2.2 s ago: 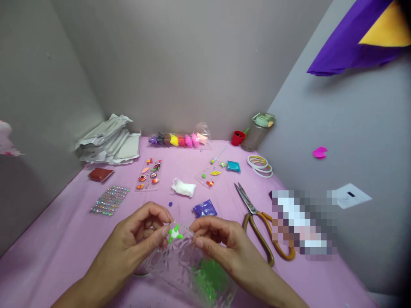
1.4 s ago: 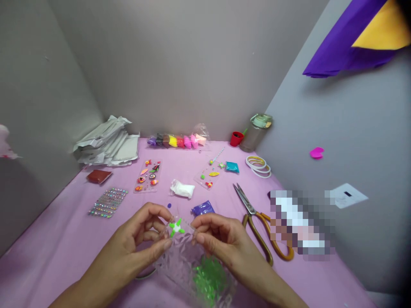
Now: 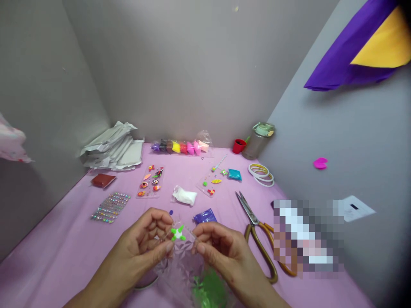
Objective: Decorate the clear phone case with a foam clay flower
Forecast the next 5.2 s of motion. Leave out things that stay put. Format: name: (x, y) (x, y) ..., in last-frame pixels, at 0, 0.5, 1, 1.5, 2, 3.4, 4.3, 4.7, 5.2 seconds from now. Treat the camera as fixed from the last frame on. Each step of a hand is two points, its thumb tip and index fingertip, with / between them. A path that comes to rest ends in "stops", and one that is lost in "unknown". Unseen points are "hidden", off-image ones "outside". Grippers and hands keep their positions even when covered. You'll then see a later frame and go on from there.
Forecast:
clear phone case with green and white clay flower: (187, 272) (168, 273) (168, 279) stops
left hand: (174, 238)/(170, 226) (167, 232)/(171, 235) (166, 234)/(174, 238) (169, 229)/(163, 212) (172, 228)/(163, 212) (172, 231)/(162, 210) stops
right hand: (194, 243)/(191, 238) (184, 263)/(184, 248) (183, 266)/(183, 249) (182, 265)/(183, 249) (180, 268)/(181, 253) (176, 271)/(178, 258) stops

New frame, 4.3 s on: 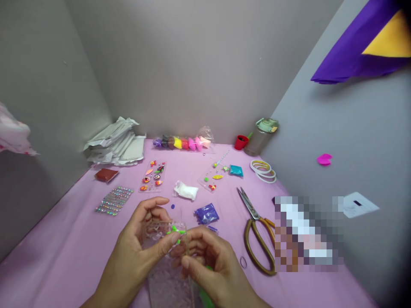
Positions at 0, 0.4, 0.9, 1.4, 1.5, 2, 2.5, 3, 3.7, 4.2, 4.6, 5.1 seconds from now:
clear phone case with green and white clay flower: (170, 269) (169, 269) (170, 269) (170, 268) (170, 268) (170, 270) (169, 273) (171, 267) (191, 265) (196, 270) stops
left hand: (175, 224)/(164, 203) (175, 225)/(164, 203) (173, 224)/(164, 204) (170, 215)/(168, 203) (172, 218)/(168, 203) (172, 219)/(169, 207) (172, 219)/(169, 212) (178, 228)/(170, 207) (176, 220)/(174, 240) (185, 225)/(182, 250) (185, 224)/(185, 250) (185, 229)/(186, 251)
right hand: (177, 259)/(179, 249) (176, 262)/(178, 251) (177, 261)/(179, 250) (179, 258)/(182, 244) (178, 258)/(182, 245) (177, 260)/(182, 246) (175, 262)/(179, 249) (180, 257)/(182, 242) (200, 235)/(193, 226) (197, 241)/(191, 236) stops

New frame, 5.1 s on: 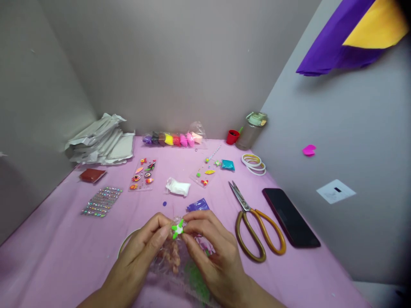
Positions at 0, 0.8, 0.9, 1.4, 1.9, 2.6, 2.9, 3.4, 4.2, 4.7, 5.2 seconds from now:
clear phone case with green and white clay flower: (185, 267) (186, 269) (186, 268) (185, 267) (186, 267) (187, 267) (187, 268) (187, 269) (186, 268) (184, 266) (183, 251)
left hand: (173, 225)/(175, 247) (173, 225)/(176, 246) (173, 224)/(175, 245) (171, 224)/(174, 242) (170, 224)/(174, 240) (172, 225)/(176, 246) (173, 224)/(176, 246) (173, 226)/(175, 248) (171, 223)/(173, 245) (171, 220)/(172, 243) (181, 235)/(174, 238)
right hand: (188, 235)/(179, 235) (185, 230)/(184, 229) (188, 228)/(185, 229) (190, 236)/(181, 232) (188, 238)/(182, 234) (187, 231)/(186, 231) (189, 229)/(186, 230) (187, 231)/(186, 230) (189, 228)/(187, 226) (184, 235)/(180, 232) (192, 219)/(190, 219)

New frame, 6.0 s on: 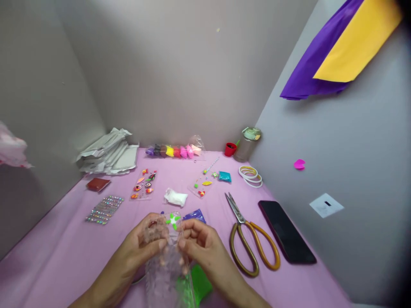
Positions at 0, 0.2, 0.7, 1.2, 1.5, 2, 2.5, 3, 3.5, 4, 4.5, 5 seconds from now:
clear phone case with green and white clay flower: (168, 265) (164, 268) (151, 278) (150, 278) (151, 276) (150, 278) (148, 280) (150, 277) (152, 271) stops
left hand: (169, 234)/(168, 225) (161, 228)/(162, 211) (157, 229)/(158, 213) (159, 231)/(159, 213) (160, 231)/(159, 215) (160, 230)/(159, 215) (158, 228)/(158, 215) (159, 230)/(160, 217) (150, 233)/(152, 226) (151, 234)/(160, 235) (151, 235)/(160, 238) (149, 236)/(159, 240)
right hand: (175, 240)/(177, 234) (170, 249)/(176, 243) (158, 263)/(162, 255) (158, 269)/(160, 257) (157, 267)/(161, 257) (156, 265)/(162, 257) (157, 262)/(161, 255) (159, 262)/(162, 256) (165, 257)/(167, 253) (163, 259)/(169, 254) stops

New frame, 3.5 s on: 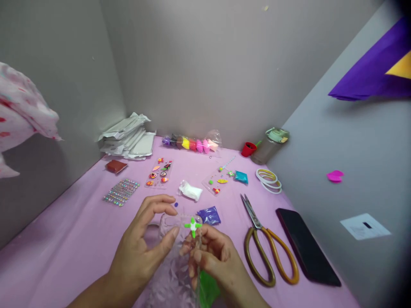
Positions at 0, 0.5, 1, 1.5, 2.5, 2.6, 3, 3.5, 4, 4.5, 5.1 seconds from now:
left hand: (171, 224)/(174, 217) (173, 225)/(183, 228) (172, 226)/(183, 232) (171, 228)/(182, 234) (171, 231)/(182, 236) (171, 232)/(182, 237) (171, 232)/(183, 237) (170, 232)/(182, 237) (171, 231)/(183, 237) (171, 232)/(183, 240) (181, 228)/(175, 214)
right hand: (192, 254)/(187, 247) (189, 255)/(189, 250) (188, 258)/(188, 251) (189, 259)/(189, 252) (190, 261)/(189, 253) (190, 261)/(188, 253) (186, 264)/(187, 255) (185, 268)/(189, 255) (189, 263)/(187, 253) (190, 263)/(189, 254) (182, 266)/(187, 259)

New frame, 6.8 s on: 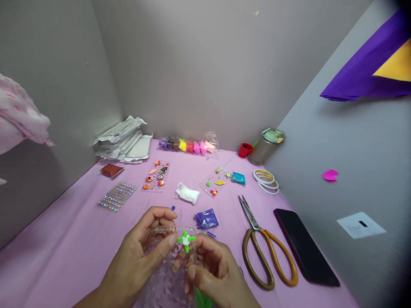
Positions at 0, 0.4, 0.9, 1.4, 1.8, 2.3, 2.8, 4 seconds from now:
clear phone case with green and white clay flower: (170, 273) (178, 278) (178, 281) (179, 281) (180, 283) (181, 283) (181, 283) (185, 264)
left hand: (176, 229)/(173, 221) (171, 236)/(178, 245) (175, 236)/(175, 242) (174, 238)/(174, 245) (172, 247)/(177, 255) (171, 247)/(175, 256) (174, 244)/(174, 253) (167, 213)/(173, 213)
right hand: (180, 270)/(182, 263) (188, 269)/(178, 248) (187, 273)/(175, 247) (189, 270)/(178, 246) (189, 275)/(181, 244) (190, 274)/(180, 244) (192, 270)/(182, 244) (203, 251)/(192, 228)

